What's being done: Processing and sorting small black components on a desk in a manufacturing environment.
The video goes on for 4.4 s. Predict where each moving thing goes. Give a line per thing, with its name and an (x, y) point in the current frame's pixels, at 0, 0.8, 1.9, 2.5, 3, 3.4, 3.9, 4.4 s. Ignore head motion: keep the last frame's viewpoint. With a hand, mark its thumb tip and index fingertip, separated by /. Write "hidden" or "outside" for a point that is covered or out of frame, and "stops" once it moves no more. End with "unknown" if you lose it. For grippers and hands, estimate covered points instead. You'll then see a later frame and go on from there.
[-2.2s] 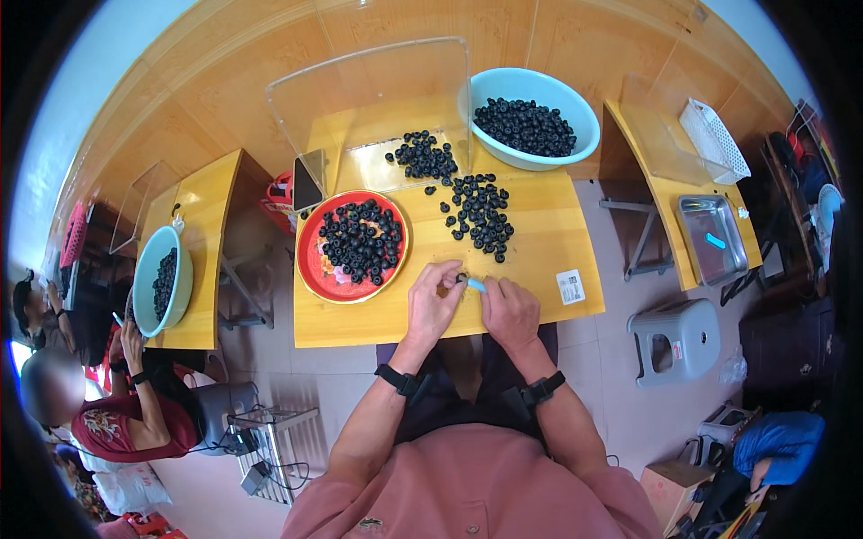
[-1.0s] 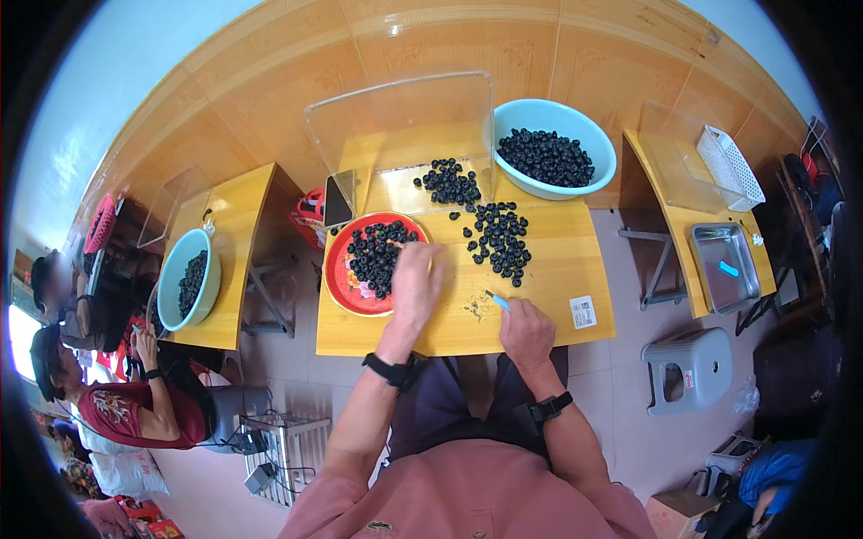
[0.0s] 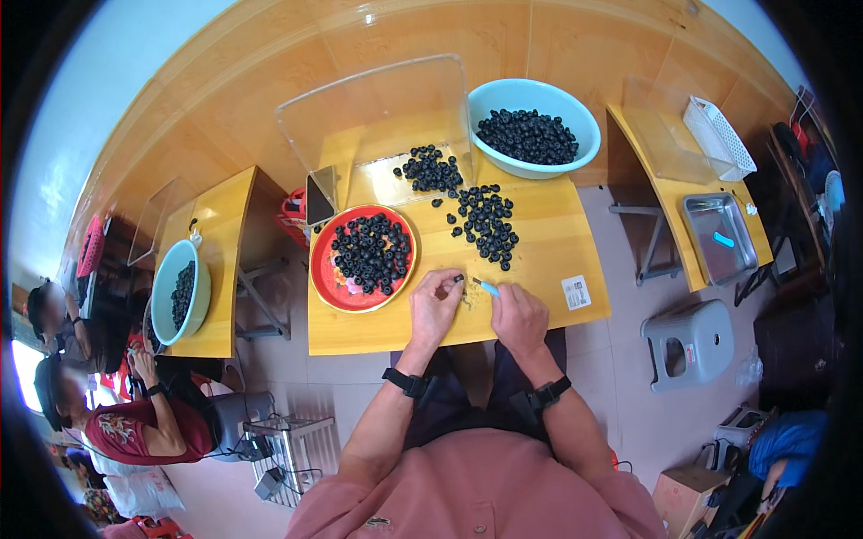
small black component: (457, 232) (457, 232) (457, 232) (455, 252) (454, 268) (465, 285) stops
left hand: (460, 284)/(458, 275) (469, 291)/(468, 276) (460, 289)/(456, 278) (457, 237)/(461, 220) (459, 273)/(454, 262) (467, 290)/(463, 281) stops

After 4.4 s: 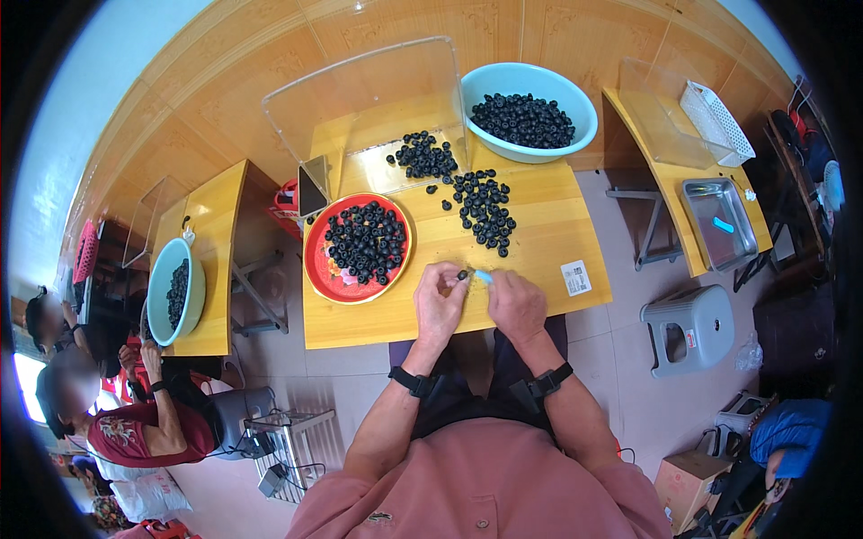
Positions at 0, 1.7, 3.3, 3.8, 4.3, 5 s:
small black component: (446, 205) (458, 271) (464, 278) (461, 276) (426, 262) hidden
left hand: (467, 279)/(455, 268) (463, 276)/(457, 265) (467, 282)/(457, 270) (465, 280)/(458, 270) (428, 268)/(421, 263) (452, 227)/(456, 201)

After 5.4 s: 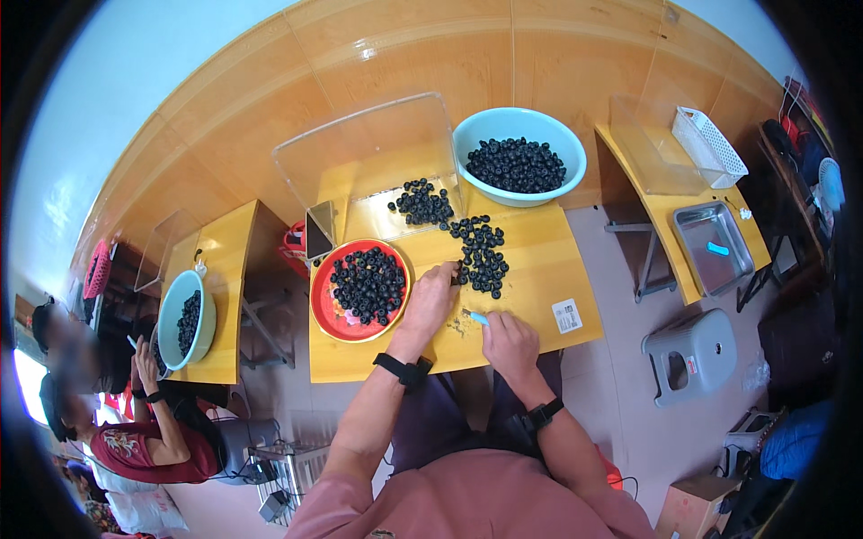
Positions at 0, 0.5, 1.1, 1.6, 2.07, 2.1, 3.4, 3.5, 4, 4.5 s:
small black component: hidden (456, 298) (461, 312) stops
left hand: (453, 287)/(455, 274) (455, 303)/(460, 290) (467, 318)/(461, 311) stops

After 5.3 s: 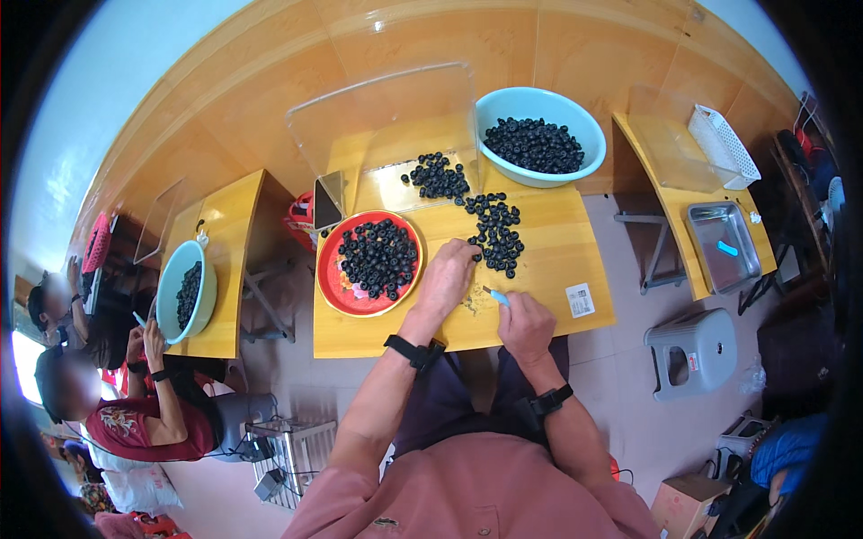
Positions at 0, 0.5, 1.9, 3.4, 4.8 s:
small black component: (476, 256) (461, 273) (467, 297) hidden hidden
pile of small black components: (496, 233) (496, 233) (496, 233) (487, 244) (469, 240)
left hand: (469, 262)/(473, 251) (466, 277)/(467, 264) (473, 302)/(462, 288) (513, 244)/(503, 211) (483, 285)/(481, 268)

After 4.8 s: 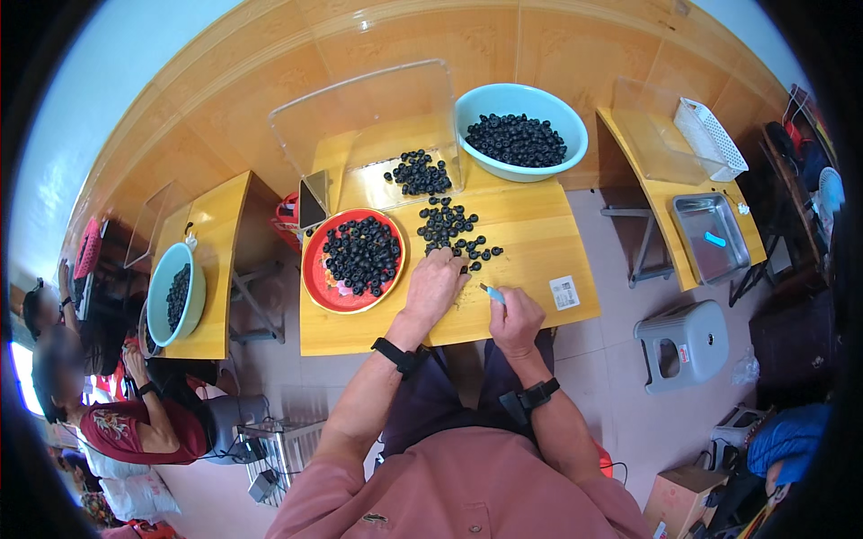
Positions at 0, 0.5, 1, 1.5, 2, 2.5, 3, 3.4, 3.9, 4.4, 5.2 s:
small knife with light blue handle: (494, 294) (482, 292) (472, 298) (472, 297) (475, 291) (476, 290) (477, 291) (474, 295) (473, 296) (477, 289) (474, 288)
small black component: (464, 269) (464, 269) (464, 269) (464, 269) (464, 269) (464, 269) (450, 278) (454, 287) (457, 290) (455, 289) hidden
left hand: (468, 279)/(465, 262) (454, 292)/(450, 277) (458, 299)/(454, 279) (460, 300)/(450, 282) (453, 297)/(448, 286) (443, 274)/(442, 263) (454, 284)/(452, 270) (459, 293)/(452, 280) (460, 296)/(454, 279) (461, 295)/(452, 280) (433, 268)/(430, 259)
right hand: (496, 294)/(499, 293) (488, 297)/(493, 296) (481, 302)/(488, 305) (479, 302)/(488, 304) (484, 296)/(491, 299) stops

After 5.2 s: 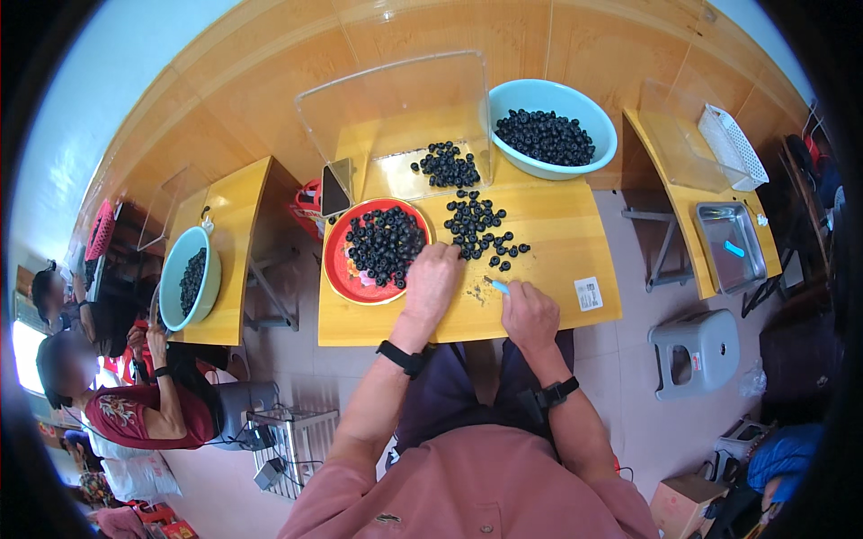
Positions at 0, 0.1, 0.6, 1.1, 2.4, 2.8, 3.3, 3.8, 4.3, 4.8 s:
small black component: (467, 273) (468, 274) (472, 281) (481, 287) hidden (475, 286) (477, 285) (480, 288) (462, 279) hidden
left hand: (459, 262)/(456, 254) (463, 264)/(460, 261) (476, 285)/(470, 277) (482, 292)/(478, 276) (480, 292)/(476, 283) (479, 291)/(475, 281) (478, 290)/(475, 276) (482, 294)/(478, 277) (465, 285)/(462, 274) (474, 257)/(472, 251)

